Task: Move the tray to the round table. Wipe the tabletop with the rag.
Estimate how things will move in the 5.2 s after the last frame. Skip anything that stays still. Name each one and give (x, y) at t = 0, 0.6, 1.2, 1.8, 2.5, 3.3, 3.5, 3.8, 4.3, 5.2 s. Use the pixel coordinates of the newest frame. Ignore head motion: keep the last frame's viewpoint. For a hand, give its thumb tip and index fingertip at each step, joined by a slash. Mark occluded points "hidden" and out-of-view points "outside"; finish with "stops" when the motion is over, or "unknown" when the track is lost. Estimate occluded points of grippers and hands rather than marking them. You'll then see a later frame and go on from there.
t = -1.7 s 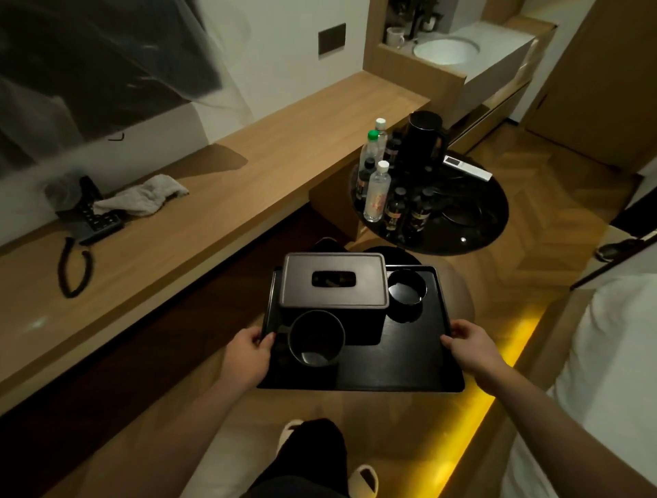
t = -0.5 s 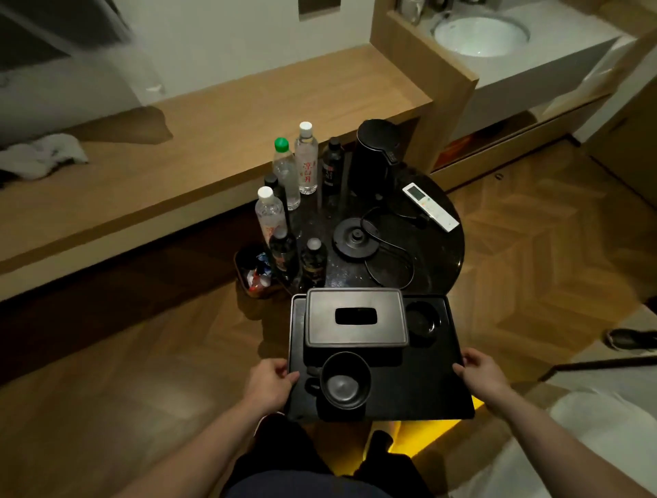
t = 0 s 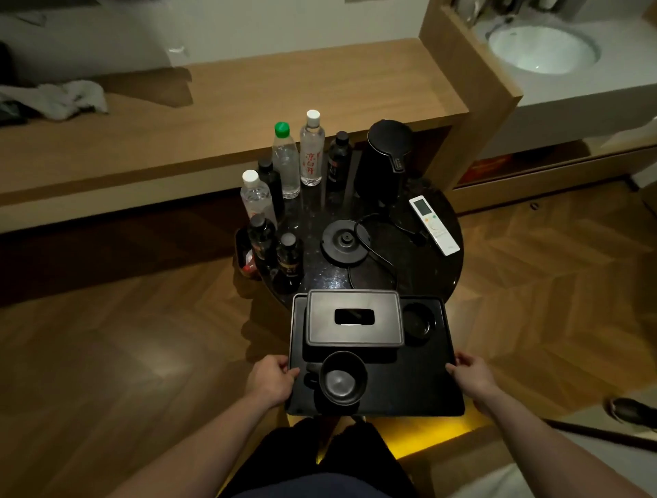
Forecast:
black tray with tissue box and cups: (373, 352) (386, 325) (387, 294) (382, 271) (357, 277) (357, 277) hidden hidden hidden hidden
left hand: (297, 366)/(289, 365) (316, 350)/(313, 353) (316, 321)/(319, 320) (315, 299)/(317, 300) (265, 296)/(253, 276) outside outside outside outside outside
right hand: (446, 370)/(446, 359) (453, 325)/(450, 321) (446, 289)/(448, 284) (442, 260)/(441, 256) (380, 229)/(372, 201) (63, 238)/(45, 188) (33, 208)/(20, 164) (4, 168)/outside outside (38, 112)/(45, 108)

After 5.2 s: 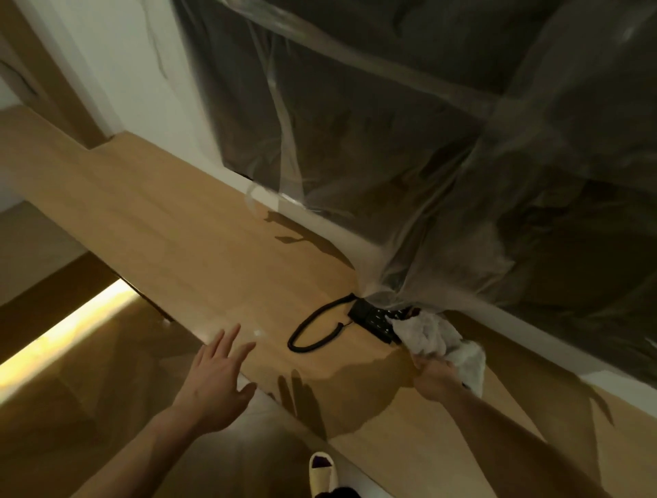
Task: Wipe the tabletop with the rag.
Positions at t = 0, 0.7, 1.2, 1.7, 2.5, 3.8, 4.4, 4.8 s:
light grey rag: (441, 344) (173, 331) (121, 238) (177, 252) (99, 219) (45, 190) (105, 228) (43, 167)
left hand: (259, 376)/(255, 332) (77, 343)/(84, 300) outside outside outside (16, 190)/(52, 172) (22, 190)/(57, 176) (24, 167)/(51, 163)
right hand: (417, 369)/(419, 350) (172, 323)/(177, 308) (109, 232)/(117, 217) (138, 257)/(166, 242) (94, 220)/(97, 209) (36, 193)/(48, 186) (83, 223)/(104, 220) (24, 167)/(48, 164)

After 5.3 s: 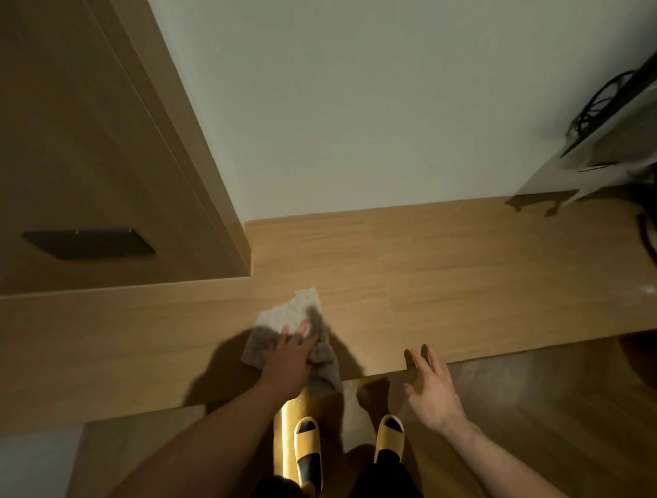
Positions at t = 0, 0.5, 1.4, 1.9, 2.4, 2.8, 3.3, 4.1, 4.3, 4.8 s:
light grey rag: (292, 336) (289, 332) (491, 309) (555, 301) (530, 313) outside (632, 293) outside (595, 311) outside
left hand: (311, 361)/(317, 328) (329, 336)/(319, 323) (465, 339)/(439, 306) (466, 339)/(441, 302) (506, 328)/(486, 293) (557, 327)/(528, 294) (576, 338)/(539, 308) (574, 344)/(539, 311) (557, 346)/(521, 313) (490, 351)/(460, 314)
right hand: (406, 383)/(413, 347) (477, 387)/(491, 354) (510, 324)/(509, 294) (573, 322)/(556, 303) (553, 325)/(535, 319) outside (637, 312)/(619, 298) (654, 315)/(648, 296) (589, 326)/(576, 309) outside

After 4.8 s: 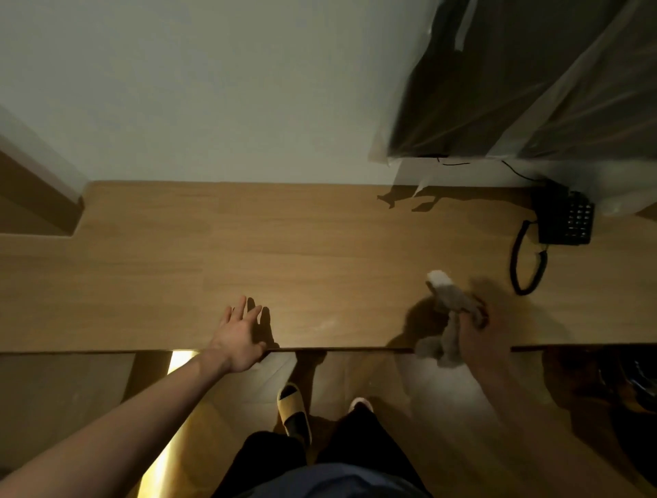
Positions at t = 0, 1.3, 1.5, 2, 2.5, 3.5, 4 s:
light grey rag: (452, 316) (413, 312) (334, 313) (268, 296) (275, 310) (156, 297) (152, 300)
left hand: (266, 342)/(257, 301) (236, 350)/(227, 308) (208, 353)/(204, 312) (139, 345)/(152, 301) (133, 358)/(156, 316) (104, 341)/(115, 302) (167, 349)/(179, 303)
right hand: (462, 312)/(461, 303) (401, 337)/(416, 311) (335, 353)/(338, 316) (284, 327)/(282, 292) (248, 343)/(267, 311) (110, 340)/(130, 304) (223, 340)/(236, 303)

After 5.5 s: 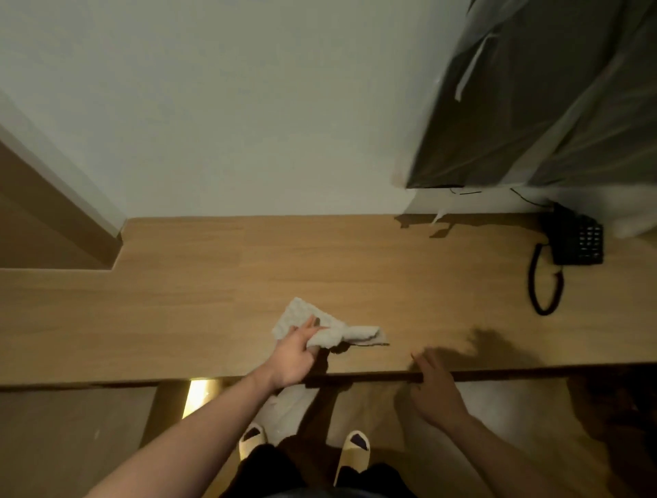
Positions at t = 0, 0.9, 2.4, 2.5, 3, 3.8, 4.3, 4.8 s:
light grey rag: (323, 329) (305, 319) (510, 287) (496, 286) (558, 338) (464, 338) (456, 287) (485, 288)
left hand: (317, 344)/(332, 330) (333, 347)/(327, 326) (419, 361)/(390, 329) (412, 363)/(389, 329) (408, 362)/(390, 330) (385, 375)/(380, 340) (303, 348)/(297, 313) (302, 337)/(293, 307)
right hand: (417, 386)/(414, 352) (441, 373)/(453, 341) (534, 294)/(524, 275) (504, 299)/(493, 280) (583, 336)/(565, 323) (456, 362)/(444, 337) (479, 287)/(469, 268) (452, 287)/(467, 280)

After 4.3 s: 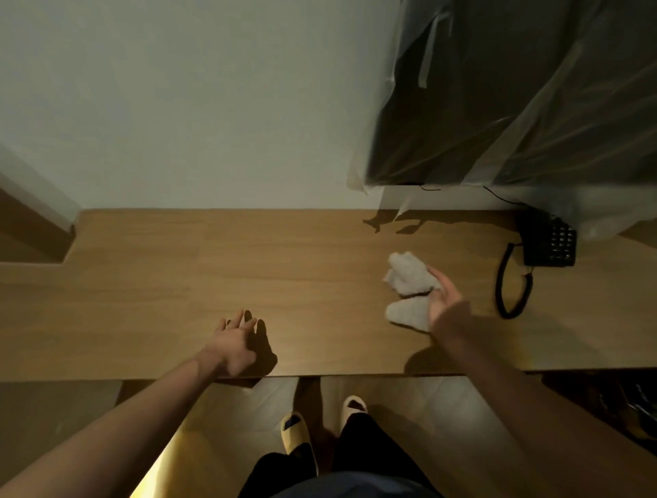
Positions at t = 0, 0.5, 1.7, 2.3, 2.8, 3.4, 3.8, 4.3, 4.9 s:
light grey rag: (413, 291) (449, 290) (313, 275) (133, 292) (166, 242) (14, 327) (38, 326) (195, 319) (199, 343)
left hand: (251, 352)/(250, 314) (251, 340)/(246, 307) (137, 346)/(137, 312) (127, 333)/(131, 286) (164, 266)/(187, 248) (19, 360)/(37, 324) (61, 342)/(64, 315) (182, 353)/(205, 333) (233, 370)/(225, 332)
right hand: (435, 292)/(427, 271) (415, 288)/(432, 280) (290, 290)/(302, 275) (153, 309)/(166, 276) (222, 335)/(247, 305) (185, 360)/(206, 320) (188, 378)/(204, 339) (258, 383)/(278, 345) (329, 403)/(341, 362)

